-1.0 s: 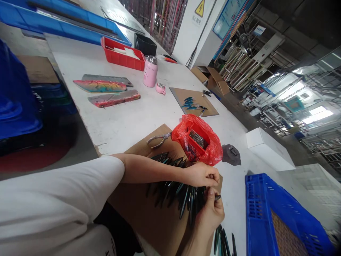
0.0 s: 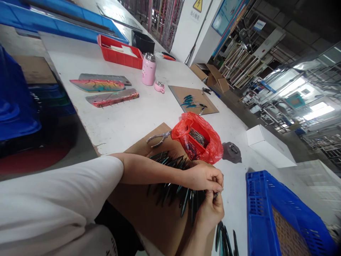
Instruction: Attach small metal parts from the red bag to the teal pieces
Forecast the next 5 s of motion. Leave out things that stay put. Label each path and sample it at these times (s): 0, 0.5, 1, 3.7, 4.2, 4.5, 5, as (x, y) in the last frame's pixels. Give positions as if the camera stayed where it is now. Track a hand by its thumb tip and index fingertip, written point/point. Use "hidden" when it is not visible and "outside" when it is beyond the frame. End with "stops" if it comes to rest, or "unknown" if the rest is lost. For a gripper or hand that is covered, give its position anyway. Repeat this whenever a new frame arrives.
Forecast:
left hand: (222, 191)/(220, 188) (221, 192)/(219, 188) (217, 190)/(216, 189) (208, 142)/(205, 142) (204, 130)/(200, 132) (218, 183)/(214, 181) (216, 192)/(213, 190)
right hand: (210, 189)/(213, 186) (211, 189)/(214, 186) (209, 188)/(211, 185) (223, 197)/(223, 192) (220, 193)/(221, 191) (222, 195)/(222, 191) (227, 199)/(224, 198)

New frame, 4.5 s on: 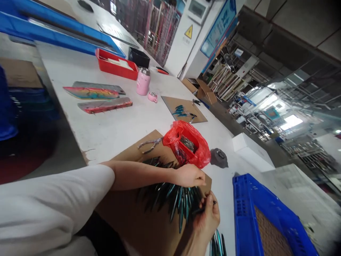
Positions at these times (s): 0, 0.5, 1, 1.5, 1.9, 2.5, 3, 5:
teal lure body: (201, 208) (205, 213) (202, 211) (203, 197) (203, 198) (203, 199) (203, 199) hidden
left hand: (206, 185)/(202, 184) (204, 194)/(201, 193) (201, 199)/(200, 196) (210, 188)/(210, 187) (209, 193)/(209, 191) stops
right hand: (210, 198)/(210, 194) (213, 201)/(211, 200) (208, 198)/(208, 197) (201, 194)/(204, 190) stops

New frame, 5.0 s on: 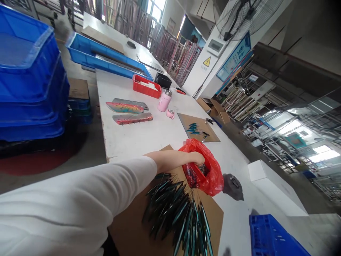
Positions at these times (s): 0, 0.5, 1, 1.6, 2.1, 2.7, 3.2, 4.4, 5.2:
teal lure body: hidden hidden (220, 244) (218, 246) (217, 236) (216, 236) (215, 235) (214, 234) hidden

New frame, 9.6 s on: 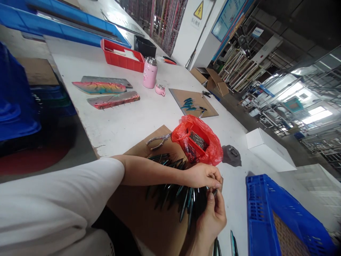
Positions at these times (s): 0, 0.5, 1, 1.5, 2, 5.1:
teal lure body: (213, 192) (214, 193) (214, 194) (213, 193) (213, 194) (231, 218)
right hand: (212, 195)/(216, 189) (213, 195)/(217, 190) (213, 195)/(217, 190) (213, 195)/(217, 190) (213, 195)/(216, 190) (230, 210)/(234, 207)

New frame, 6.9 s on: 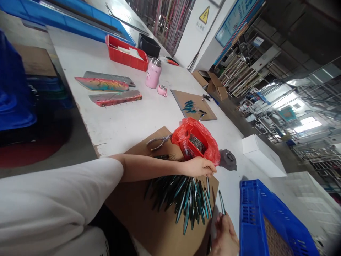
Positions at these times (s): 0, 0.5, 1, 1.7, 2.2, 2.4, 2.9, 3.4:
teal lure body: (222, 204) (211, 190) (207, 193) (207, 201) (207, 209) (218, 206) (220, 210) (211, 204)
left hand: (212, 173)/(216, 174) (218, 178)/(216, 177) (216, 185)/(213, 184) (215, 199)/(215, 199) (208, 212)/(210, 213) (206, 205)/(212, 208) (204, 203)/(206, 200) (222, 191)/(221, 188)
right hand: (224, 218)/(226, 216) (210, 199)/(210, 194) (202, 195)/(204, 187) (210, 197)/(207, 194) unknown

